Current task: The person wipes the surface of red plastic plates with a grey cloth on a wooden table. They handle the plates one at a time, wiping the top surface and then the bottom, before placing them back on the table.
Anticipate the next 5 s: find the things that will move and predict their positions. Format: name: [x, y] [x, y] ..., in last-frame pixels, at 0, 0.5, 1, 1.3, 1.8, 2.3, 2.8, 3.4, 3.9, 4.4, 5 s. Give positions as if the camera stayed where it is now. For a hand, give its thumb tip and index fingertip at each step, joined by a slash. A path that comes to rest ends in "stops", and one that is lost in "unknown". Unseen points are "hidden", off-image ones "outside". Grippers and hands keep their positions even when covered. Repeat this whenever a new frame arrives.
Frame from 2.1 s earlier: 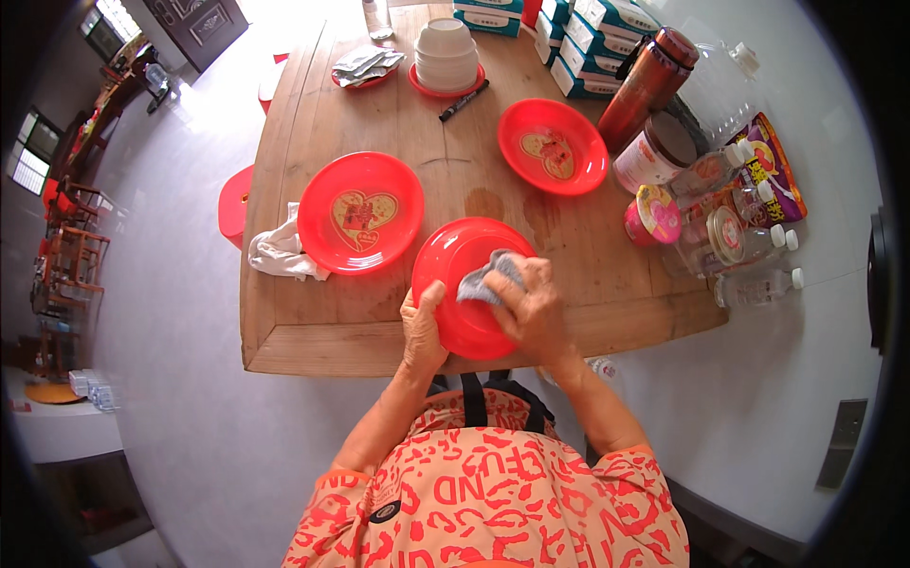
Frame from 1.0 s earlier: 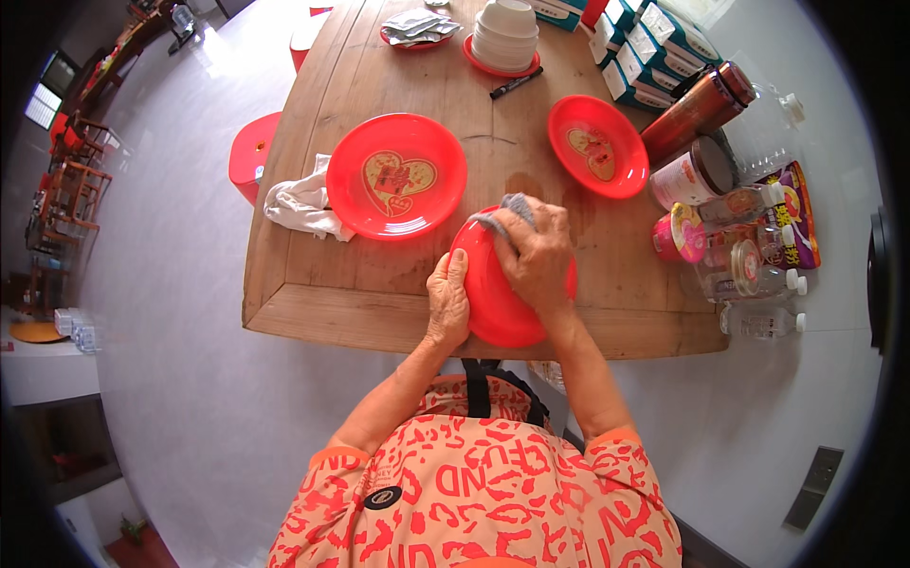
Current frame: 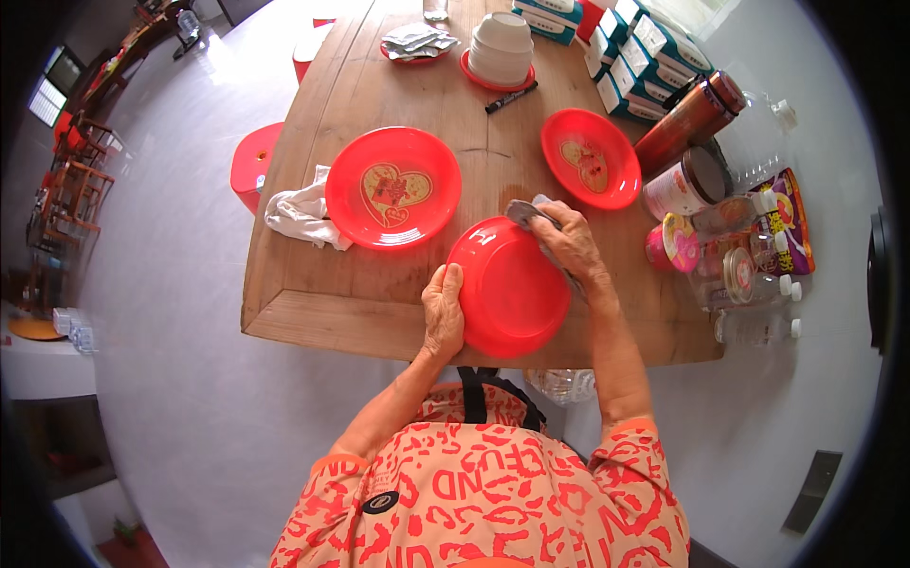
red plastic plate with heart design: [509, 287] [527, 289] [523, 290] [519, 291] [520, 294] [538, 294] [527, 294] [524, 283] [507, 279] [514, 281] [522, 276]
grey cloth: [535, 219] [556, 218] [517, 226] [536, 220] [549, 225] [517, 266] [593, 262] [508, 263] [565, 245] [511, 242] [478, 264]
left hand: [452, 263]/[471, 268] [467, 257]/[490, 268] [458, 257]/[479, 272] [456, 263]/[477, 280] [459, 277]/[480, 289] [477, 280]/[483, 305] [464, 282]/[472, 305] [465, 261]/[483, 264] [450, 263]/[458, 290] [448, 273]/[465, 287] [443, 268]/[464, 268]
right hand: [533, 220]/[526, 214] [548, 236]/[538, 221] [501, 244]/[507, 229] [515, 232]/[523, 217] [536, 234]/[538, 224] [516, 283]/[516, 260] [580, 252]/[571, 238] [506, 275]/[509, 255] [547, 227]/[550, 210] [497, 266]/[495, 241] [477, 285]/[476, 256]

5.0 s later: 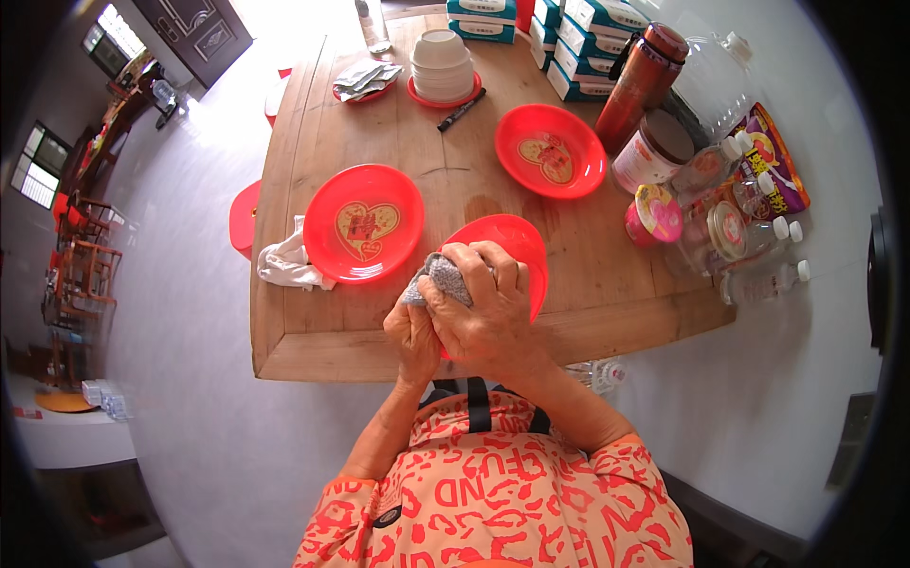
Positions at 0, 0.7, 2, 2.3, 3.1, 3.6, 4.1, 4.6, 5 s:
red plastic plate with heart design: [492, 284] [485, 285] [479, 288] [468, 288] [465, 287] [471, 291] [482, 295] [475, 288] [480, 285]
grey cloth: [439, 281] [532, 227] [440, 256] [505, 247] [517, 261] [509, 257] [490, 254] [539, 273] [540, 270]
left hand: [413, 290]/[437, 287] [420, 281]/[440, 283] [406, 291]/[433, 291] [401, 286]/[428, 293] [395, 284]/[423, 274] [410, 289]/[438, 283] [424, 293]/[450, 291] [405, 287]/[434, 279] [409, 280]/[439, 273]
right hand: [444, 301]/[435, 275] [528, 233]/[513, 222] [433, 280]/[430, 259] [492, 230]/[490, 215] [502, 270]/[506, 234] [495, 256]/[497, 225] [481, 270]/[472, 247] [543, 256]/[537, 249] [532, 264]/[539, 238]

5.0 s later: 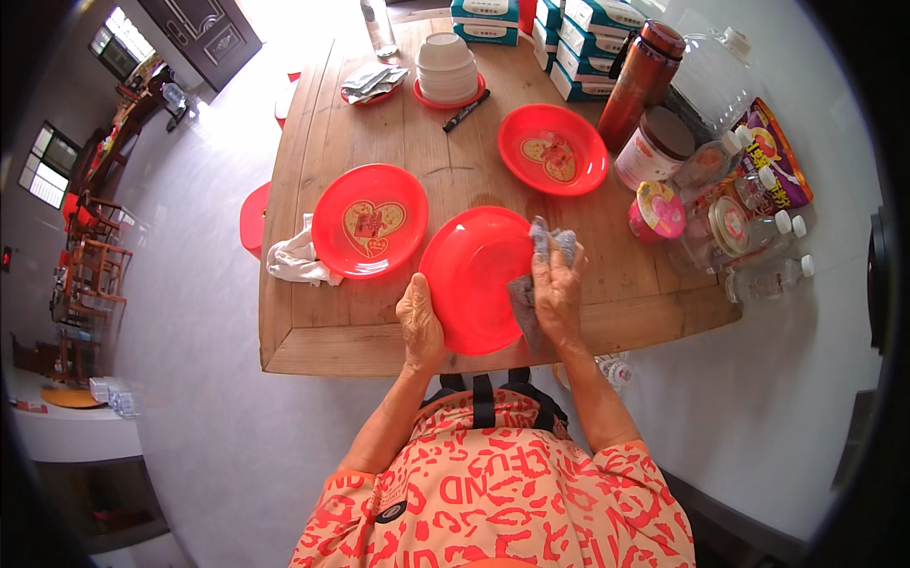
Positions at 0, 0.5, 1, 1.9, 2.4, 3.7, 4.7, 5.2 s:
red plastic plate with heart design: [482, 280] [492, 272] [503, 276] [490, 297] [460, 288] [502, 275] stops
grey cloth: [542, 266] [460, 299] [468, 299] [484, 264] [515, 250] [465, 273] [470, 293] [446, 271]
left hand: [413, 275]/[442, 269] [413, 285]/[457, 286] [421, 290]/[468, 295] [438, 272]/[453, 294] [389, 287]/[417, 281] [440, 274]/[460, 262] [425, 269]/[469, 260] [418, 270]/[459, 254]
right hand: [534, 260]/[541, 234] [466, 315]/[451, 292] [468, 315]/[457, 297] [498, 290]/[476, 270] [515, 242]/[507, 225] [466, 284]/[452, 266] [477, 315]/[460, 305] [456, 291]/[448, 275]

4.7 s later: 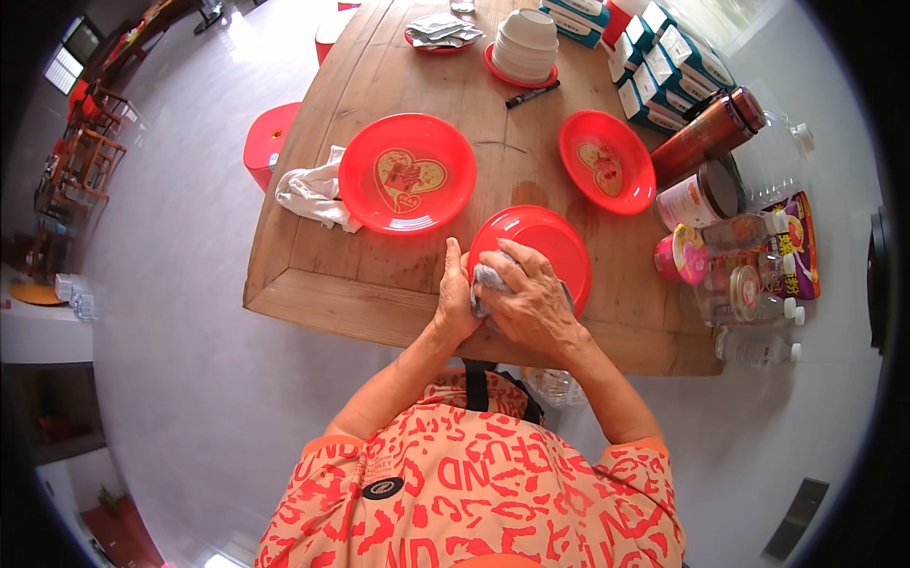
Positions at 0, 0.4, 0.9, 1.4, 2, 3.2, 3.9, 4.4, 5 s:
red plastic plate with heart design: [529, 268] [527, 273] [529, 263] [524, 269] [524, 269] [521, 269] [518, 269] [521, 267] [562, 293]
grey cloth: [495, 278] [476, 249] [506, 309] [489, 237] [565, 250] [538, 304] [578, 261] [610, 273] [615, 271]
left hand: [449, 240]/[497, 243] [442, 239]/[487, 234] [448, 237]/[495, 236] [442, 243]/[476, 234] [463, 246]/[480, 244] [463, 243]/[489, 239] [453, 246]/[476, 241] [443, 258]/[467, 244] [552, 353]/[556, 328]
right hand: [496, 303]/[483, 288] [481, 272]/[477, 254] [506, 334]/[496, 321] [484, 240]/[479, 227] [561, 229]/[563, 213] [526, 313]/[542, 287] [575, 251]/[581, 232] [608, 269]/[623, 239] [624, 271]/[607, 264]

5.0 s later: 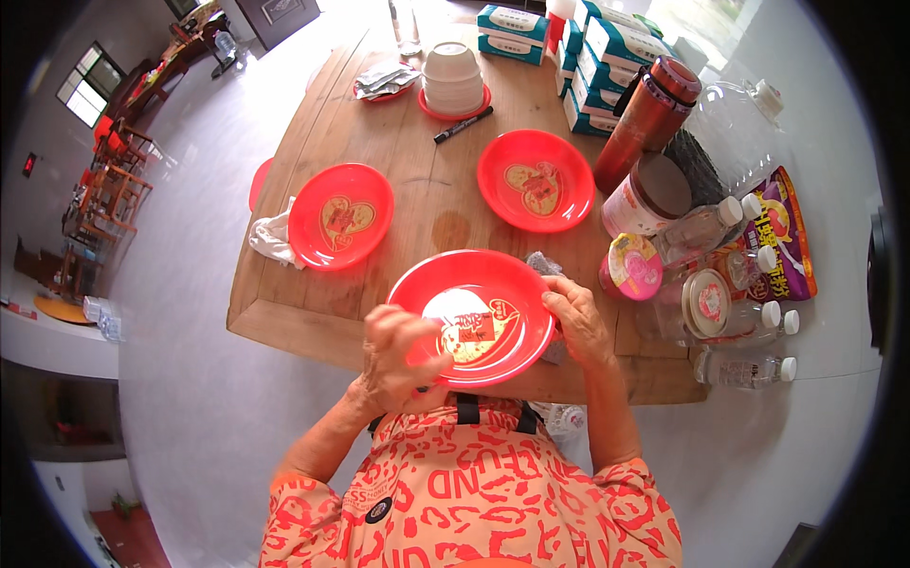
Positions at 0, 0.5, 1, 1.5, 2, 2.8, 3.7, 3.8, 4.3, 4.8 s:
red plastic plate with heart design: [471, 318] [502, 213] [537, 179] [536, 188] [533, 179] stops
red plastic plate with heart design: [341, 216] [341, 216] [341, 216] [341, 216] [341, 216] [370, 254] [425, 285] stops
grey cloth: [546, 274] [546, 274] [546, 274] [546, 274] [546, 274] [546, 274] [468, 290] [462, 307] [460, 253] [441, 291]
left hand: [445, 375]/[441, 350] [433, 215]/[430, 234] [484, 166]/[469, 175] [488, 175]/[471, 176] [415, 198]/[403, 196] [332, 275]/[314, 260] [383, 291]/[386, 269] [383, 290]/[383, 266] [384, 285]/[378, 254] [382, 285]/[373, 246]
right hand: [542, 292]/[528, 286] [566, 245]/[571, 225] [583, 216]/[599, 203] [576, 231]/[595, 221] [501, 241]/[505, 226] [416, 274]/[429, 253] [486, 309]/[482, 285] [473, 322]/[469, 298] [473, 266]/[470, 242] [457, 310]/[459, 278]

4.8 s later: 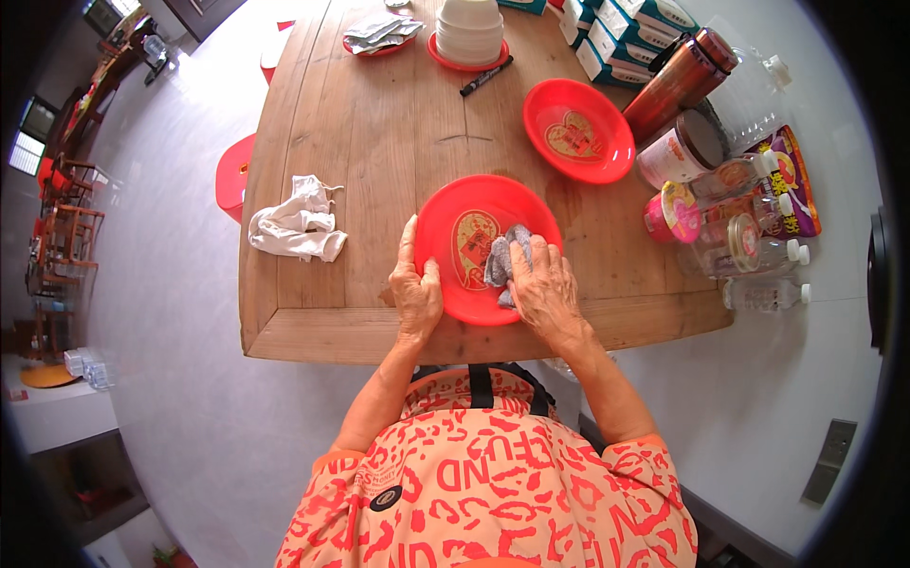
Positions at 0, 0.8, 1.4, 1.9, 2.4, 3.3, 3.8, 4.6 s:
red plastic plate with heart design: [488, 250] [487, 250] [491, 252] [490, 252] [491, 252] [482, 276] [481, 284] [488, 278]
grey cloth: [508, 257] [500, 207] [469, 237] [487, 243] [465, 226] [457, 227] [494, 229] [500, 229]
left hand: [431, 261]/[412, 217] [433, 264]/[415, 220] [433, 267]/[415, 222] [434, 266]/[416, 223] [436, 267]/[418, 223] [428, 266]/[415, 237] [425, 270]/[425, 255] [428, 273]/[429, 260]
right hand: [520, 274]/[518, 240] [503, 215]/[501, 175] [457, 242]/[451, 206] [486, 252]/[479, 218] [460, 225]/[457, 196] [458, 246]/[440, 218] [487, 233]/[477, 203] [494, 230]/[493, 194]

